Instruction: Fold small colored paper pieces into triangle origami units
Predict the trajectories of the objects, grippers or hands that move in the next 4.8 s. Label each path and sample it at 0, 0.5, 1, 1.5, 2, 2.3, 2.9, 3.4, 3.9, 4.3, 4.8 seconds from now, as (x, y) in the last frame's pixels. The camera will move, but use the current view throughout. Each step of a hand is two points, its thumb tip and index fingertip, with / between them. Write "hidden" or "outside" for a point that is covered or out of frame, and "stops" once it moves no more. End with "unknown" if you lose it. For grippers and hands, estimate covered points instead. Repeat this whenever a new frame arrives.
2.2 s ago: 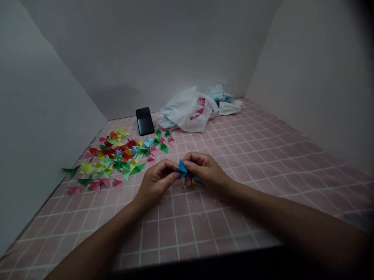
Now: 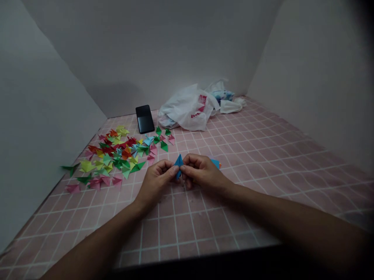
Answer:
folded blue origami paper: (179, 166) (177, 171) (176, 174) (176, 175) (176, 175) (177, 174) (179, 173) (179, 167) (180, 166) stops
left hand: (180, 166)/(178, 172) (180, 166)/(177, 175) (180, 165)/(178, 174) (179, 166)/(176, 176) (179, 166)/(176, 177) (180, 167)/(177, 177) (181, 168)/(179, 176) (180, 167)/(177, 171) (180, 168)/(177, 174) (177, 167)/(172, 162) (177, 167)/(173, 164)
right hand: (178, 167)/(184, 170) (179, 167)/(182, 171) (178, 167)/(182, 169) (177, 168)/(181, 170) (177, 170)/(181, 172) (179, 166)/(183, 173) (180, 165)/(185, 172) (180, 164)/(183, 166) (181, 163)/(185, 167) (178, 172)/(175, 158) (178, 171)/(178, 162)

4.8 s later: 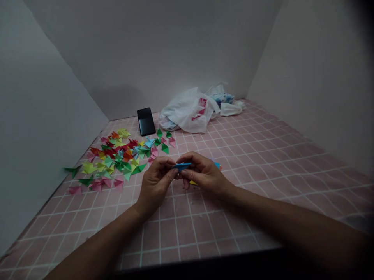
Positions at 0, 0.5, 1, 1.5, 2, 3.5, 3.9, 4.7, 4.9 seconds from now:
folded blue origami paper: (182, 166) (183, 166) (183, 166) (180, 165) (181, 166) (179, 169) (182, 170) (179, 172) (183, 183)
left hand: (178, 169)/(174, 166) (179, 171)/(174, 166) (177, 172)/(176, 170) (180, 170)/(176, 170) (181, 169)/(180, 175) (181, 168)/(180, 175) (181, 168)/(179, 170) (181, 169)/(177, 174) (186, 176)/(181, 181)
right hand: (179, 172)/(179, 164) (180, 173)/(179, 164) (180, 174)/(178, 162) (180, 172)/(181, 170) (181, 167)/(186, 176) (180, 172)/(176, 166) (181, 166)/(188, 173) (179, 171)/(184, 175) (179, 170)/(184, 175)

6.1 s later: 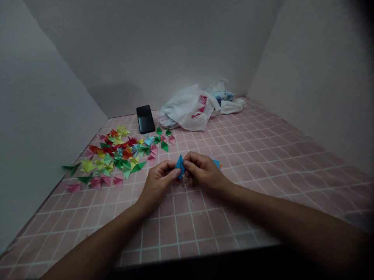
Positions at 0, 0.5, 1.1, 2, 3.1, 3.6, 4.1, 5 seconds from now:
left hand: (182, 170)/(182, 170) (179, 168)/(180, 172) (180, 168)/(181, 174) (180, 172)/(184, 175) (182, 170)/(180, 172) (176, 172)/(177, 175) stops
right hand: (181, 163)/(184, 169) (179, 167)/(181, 167) (181, 167)/(181, 161) (186, 171)/(183, 165) (184, 166)/(184, 162) (186, 165)/(187, 171) (186, 166)/(186, 169) (188, 168)/(188, 172)

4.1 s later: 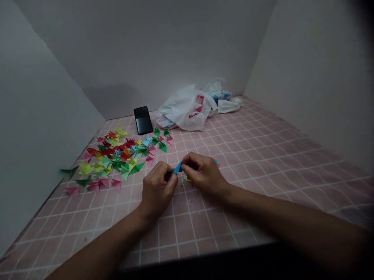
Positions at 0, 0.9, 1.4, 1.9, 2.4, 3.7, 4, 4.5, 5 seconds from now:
left hand: (172, 172)/(175, 176) (173, 172)/(175, 177) (176, 169)/(176, 175) (177, 170)/(180, 177) (178, 171)/(181, 174) (177, 171)/(182, 174) (178, 171)/(182, 174) stops

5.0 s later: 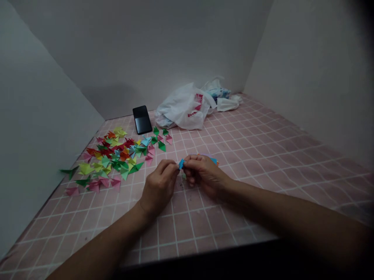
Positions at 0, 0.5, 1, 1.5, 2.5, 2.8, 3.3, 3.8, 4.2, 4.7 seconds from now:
folded blue origami paper: (181, 164) (178, 171) (174, 166) (174, 170) (177, 160) (175, 164) (176, 168) (176, 172) (176, 174) (176, 175)
left hand: (176, 170)/(180, 170) (174, 167)/(181, 170) (166, 161)/(171, 164) (170, 163)/(174, 169) (175, 163)/(175, 157) (176, 165)/(176, 165) (176, 165)/(177, 168) (176, 166)/(176, 169) (177, 167)/(177, 171) (176, 166)/(179, 172)
right hand: (181, 164)/(187, 168) (178, 172)/(180, 178) (178, 172)/(180, 175) (180, 176)/(171, 176) (180, 167)/(182, 172) (178, 171)/(181, 176) (177, 161)/(181, 167) (176, 164)/(180, 171) (175, 167)/(179, 172) (174, 168)/(181, 169)

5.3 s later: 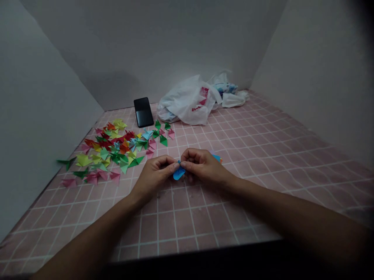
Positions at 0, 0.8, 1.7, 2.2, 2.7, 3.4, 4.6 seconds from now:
folded blue origami paper: (179, 172) (180, 178) (178, 168) (180, 167) (181, 167) (178, 165) (178, 161)
left hand: (182, 164)/(181, 169) (184, 172)/(181, 176) (171, 161)/(171, 165) (173, 165)/(172, 170) (176, 167)/(174, 171) (173, 164)/(172, 170) (179, 163)/(178, 155)
right hand: (178, 164)/(184, 165) (179, 168)/(184, 171) (179, 160)/(183, 162) (182, 167)/(184, 164) (184, 168)/(185, 165) (177, 166)/(184, 163) (181, 161)/(184, 156)

